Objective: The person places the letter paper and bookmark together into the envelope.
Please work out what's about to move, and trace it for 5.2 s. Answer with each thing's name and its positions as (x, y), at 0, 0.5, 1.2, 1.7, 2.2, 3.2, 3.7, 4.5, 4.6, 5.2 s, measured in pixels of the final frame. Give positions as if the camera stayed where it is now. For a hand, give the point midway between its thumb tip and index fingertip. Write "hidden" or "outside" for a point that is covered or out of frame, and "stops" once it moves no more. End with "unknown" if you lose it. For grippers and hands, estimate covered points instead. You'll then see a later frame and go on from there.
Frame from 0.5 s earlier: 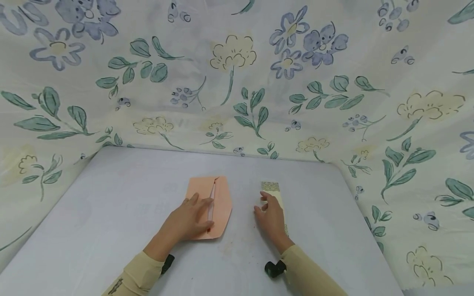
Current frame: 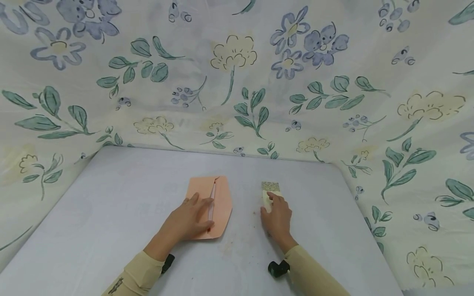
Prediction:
cream folded letter paper with patterned ends: (271, 197) (271, 204) (271, 204) (272, 206) (271, 206) (273, 208) (273, 207) (269, 205) (268, 205) (265, 205)
right hand: (253, 199) (257, 200) (258, 199) (259, 199) (260, 200) (265, 199) (265, 198) (261, 197) (261, 196) (257, 196)

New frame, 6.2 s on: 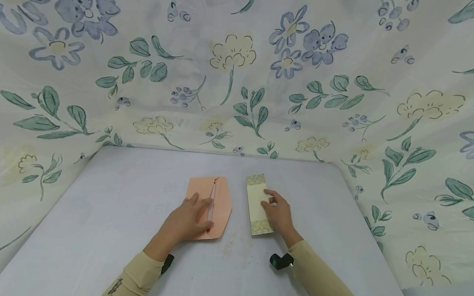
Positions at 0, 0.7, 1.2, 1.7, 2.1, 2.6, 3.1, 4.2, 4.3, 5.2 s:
cream folded letter paper with patterned ends: (258, 203) (252, 202) (247, 201) (243, 200) (240, 199) (236, 199) (233, 200) (230, 203) (230, 204) (224, 204)
right hand: (251, 195) (244, 193) (239, 192) (236, 191) (233, 191) (230, 190) (227, 191) (223, 194) (223, 195) (218, 196)

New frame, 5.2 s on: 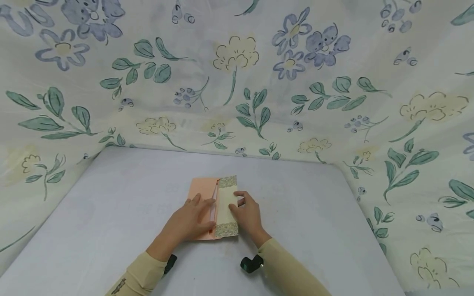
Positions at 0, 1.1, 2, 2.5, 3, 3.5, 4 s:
cream folded letter paper with patterned ends: (227, 206) (221, 207) (218, 208) (217, 207) (214, 209) stops
right hand: (221, 198) (215, 200) (211, 198) (212, 195) (208, 196) (207, 197) (214, 197)

